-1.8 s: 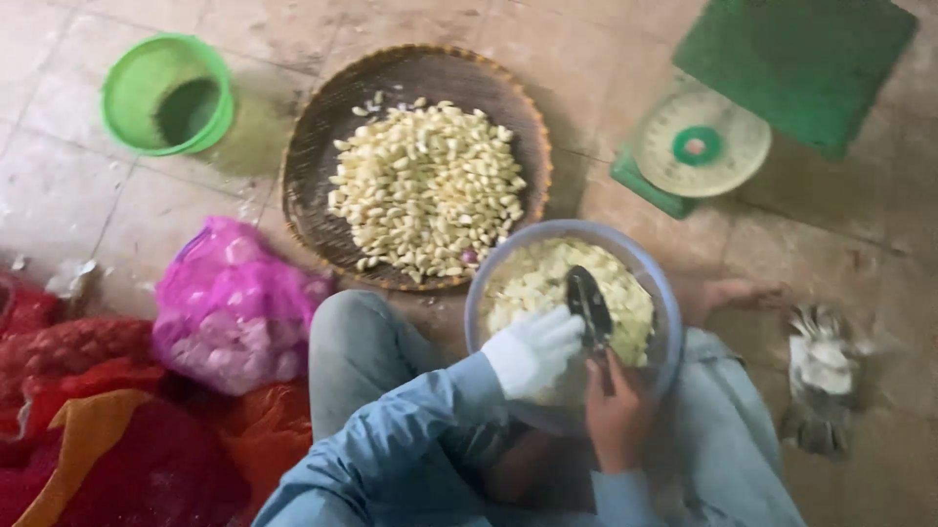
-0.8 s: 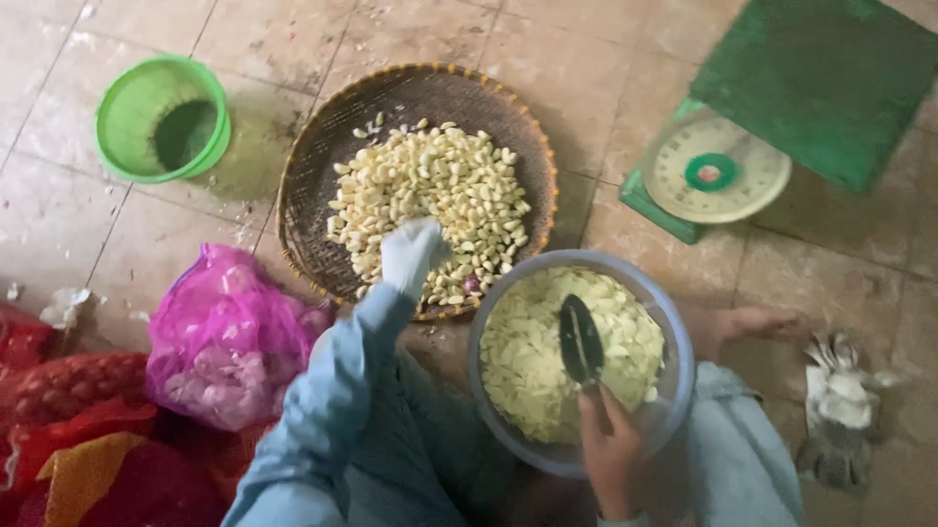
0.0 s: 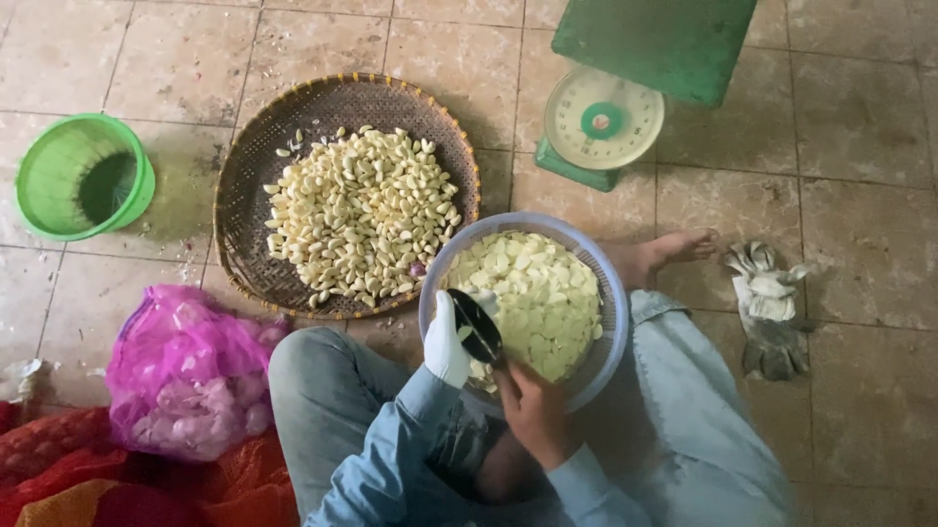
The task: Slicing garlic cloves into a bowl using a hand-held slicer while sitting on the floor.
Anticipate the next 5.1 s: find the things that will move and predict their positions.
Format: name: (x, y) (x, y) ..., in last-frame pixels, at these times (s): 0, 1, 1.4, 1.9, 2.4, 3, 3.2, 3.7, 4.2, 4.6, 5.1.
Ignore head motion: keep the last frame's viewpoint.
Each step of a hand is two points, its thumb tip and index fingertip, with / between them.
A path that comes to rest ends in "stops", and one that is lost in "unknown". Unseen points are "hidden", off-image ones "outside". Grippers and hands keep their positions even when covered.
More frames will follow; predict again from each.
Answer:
black hand-held slicer: (475, 326) (487, 312) (498, 300) (523, 307) (522, 302) (465, 318) (469, 322) (492, 300) (492, 305) (505, 298) (511, 300)
small handful of peeled garlic cloves: hidden hidden hidden hidden hidden hidden hidden (482, 311) (483, 313) (493, 310) (502, 311)
left hand: (447, 286)/(467, 291) (444, 291)/(480, 287) (460, 323)/(477, 305) (460, 353)/(464, 338) (379, 256)/(374, 261) (434, 301)/(452, 286) (441, 298)/(468, 292) (446, 297)/(475, 294) (449, 287)/(481, 280) (473, 314)/(473, 299) (442, 299)/(484, 293)
right hand: (497, 368)/(500, 357) (508, 358)/(509, 344) (518, 354)/(524, 333) (537, 364)/(550, 343) (531, 357)/(547, 338) (486, 374)/(489, 350) (492, 376)/(498, 350) (505, 350)/(508, 335) (505, 353)/(516, 339) (519, 348)/(531, 330) (520, 356)/(533, 339)

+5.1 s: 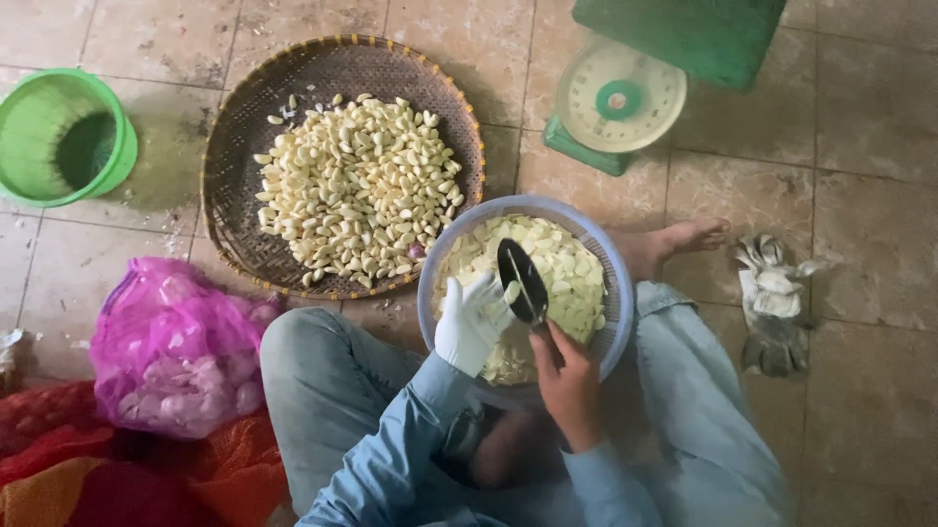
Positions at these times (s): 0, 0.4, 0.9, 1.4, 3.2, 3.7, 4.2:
black hand-held slicer: (522, 283) (486, 304) (508, 293) (483, 308) hidden hidden (503, 304)
small handful of peeled garlic cloves: (510, 293) (478, 315) (499, 302) (474, 320) hidden hidden hidden
left hand: (448, 278)/(491, 273) (435, 273)/(476, 263) (466, 296)/(473, 279) (467, 308)/(461, 269) (480, 296)/(496, 295) (476, 287)/(487, 287) (466, 293)/(483, 293)
right hand: (529, 341)/(542, 324) (509, 357)/(517, 333) (526, 352)/(531, 330) (505, 363)/(511, 343) unknown

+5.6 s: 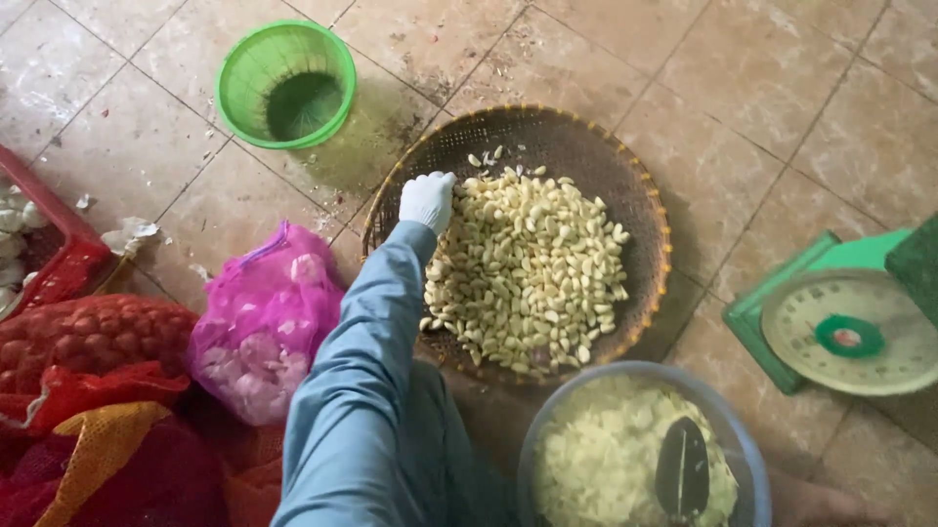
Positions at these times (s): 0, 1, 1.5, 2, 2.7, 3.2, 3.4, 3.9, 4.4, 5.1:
black hand-held slicer: hidden hidden hidden (619, 457) (627, 467) (624, 499) (643, 501) (640, 482) (674, 498) (710, 506)
left hand: (446, 192)/(451, 188) (606, 425)/(611, 430) (613, 442)/(627, 449) (622, 459)/(635, 479) (627, 465)/(632, 475) (607, 452)/(625, 456) (613, 482)/(635, 483) (628, 503)/(638, 515) outside (495, 370)/(487, 369)

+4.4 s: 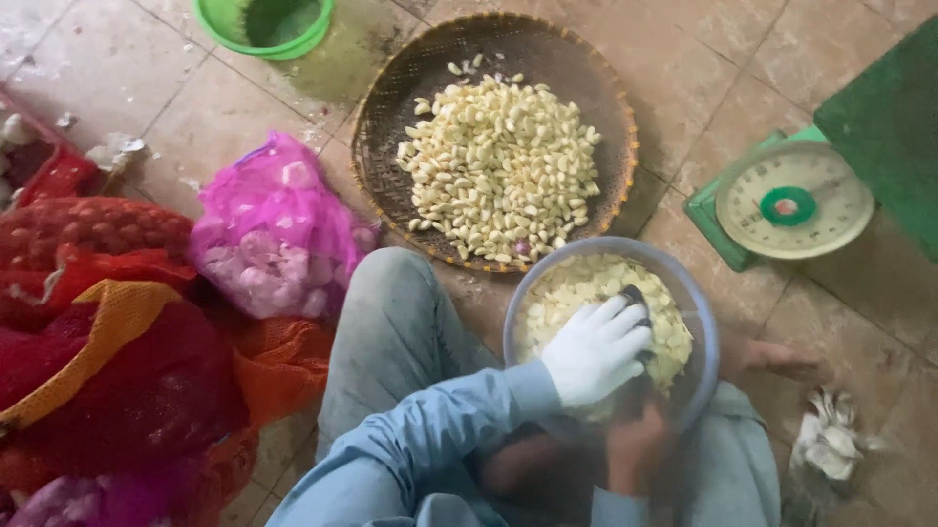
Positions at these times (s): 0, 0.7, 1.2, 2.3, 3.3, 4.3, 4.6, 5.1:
black hand-held slicer: (633, 334) (662, 331) (650, 320) (612, 322) (604, 321) (618, 323) (605, 333) (617, 321)
left hand: (630, 368)/(642, 336) (474, 234)/(466, 236) (470, 215)/(460, 216) (588, 302)/(596, 291) (580, 278)/(594, 291) (574, 286)/(604, 301) (572, 281)/(608, 293) (576, 281)/(617, 304)
right hand: (626, 387)/(639, 380) (645, 388)/(669, 379) (635, 378)/(660, 370) (603, 388)/(618, 372) (598, 376)/(604, 365) (614, 377)/(619, 361) (608, 382)/(612, 367) (610, 374)/(621, 361)

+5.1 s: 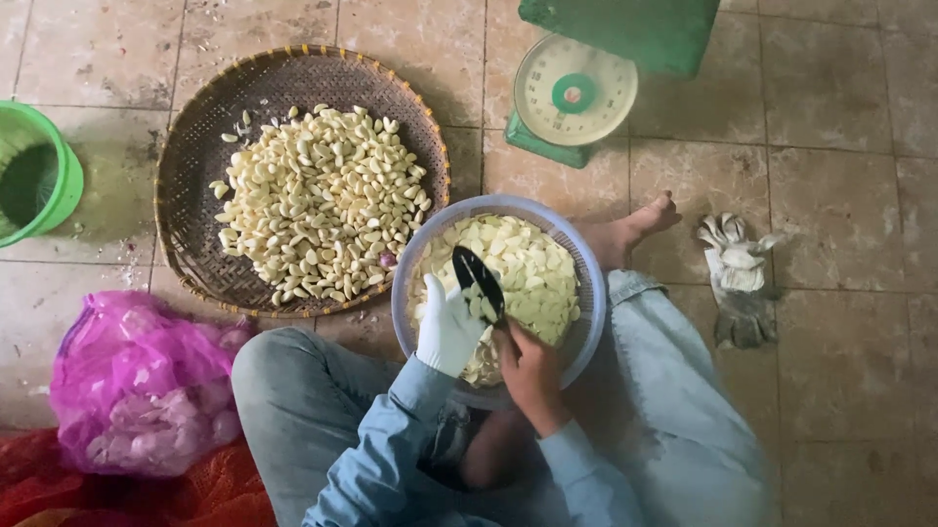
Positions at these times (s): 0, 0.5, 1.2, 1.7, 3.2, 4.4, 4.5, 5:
black hand-held slicer: (478, 285) (502, 276) (512, 270) (503, 271) (470, 308) (465, 319) stops
left hand: (426, 271)/(480, 268) (499, 314)/(481, 278) (289, 275)/(289, 279) (308, 259)/(303, 264) (435, 376)/(434, 355) (431, 312)/(459, 315) (437, 314)/(465, 323) (439, 299)/(452, 312)
right hand: (494, 334)/(501, 317) (516, 330)/(530, 313) (522, 326)/(539, 308) (513, 327)/(528, 307) (471, 380)/(476, 355) (494, 369)/(497, 343) (491, 364)/(496, 339) (482, 367)/(493, 351)

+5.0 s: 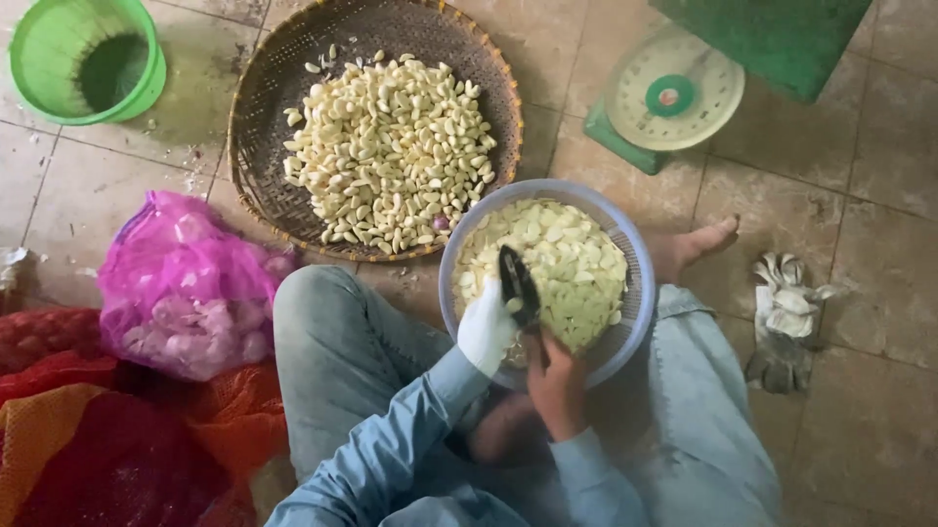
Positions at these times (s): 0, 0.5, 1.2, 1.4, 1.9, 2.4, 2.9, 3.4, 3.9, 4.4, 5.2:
black hand-held slicer: (519, 287) (513, 299) (530, 274) (548, 266) (587, 274) (591, 268) (588, 269) (569, 272) (545, 277) (517, 290) (523, 294)
small handful of peeled garlic cloves: (511, 305) (505, 315) (523, 292) (538, 286) hidden hidden hidden hidden hidden hidden hidden
left hand: (489, 267)/(497, 284) (497, 270)/(500, 264) (489, 262)/(514, 277) (492, 268)/(524, 280) (574, 333)/(586, 298) (379, 228)/(377, 222) (370, 211)/(364, 214) (467, 256)/(474, 254) (506, 268)/(516, 262) (486, 259)/(506, 259) (497, 259)/(504, 262)
right hand: (526, 341)/(537, 329) (524, 344)/(531, 333) (540, 325)/(549, 311) (553, 318)/(563, 305) (587, 339)/(602, 318) (586, 330)/(607, 314) (583, 329)/(604, 312) (568, 335)/(587, 315) (551, 343)/(564, 320) (531, 347)/(541, 321) (537, 343)/(534, 334)

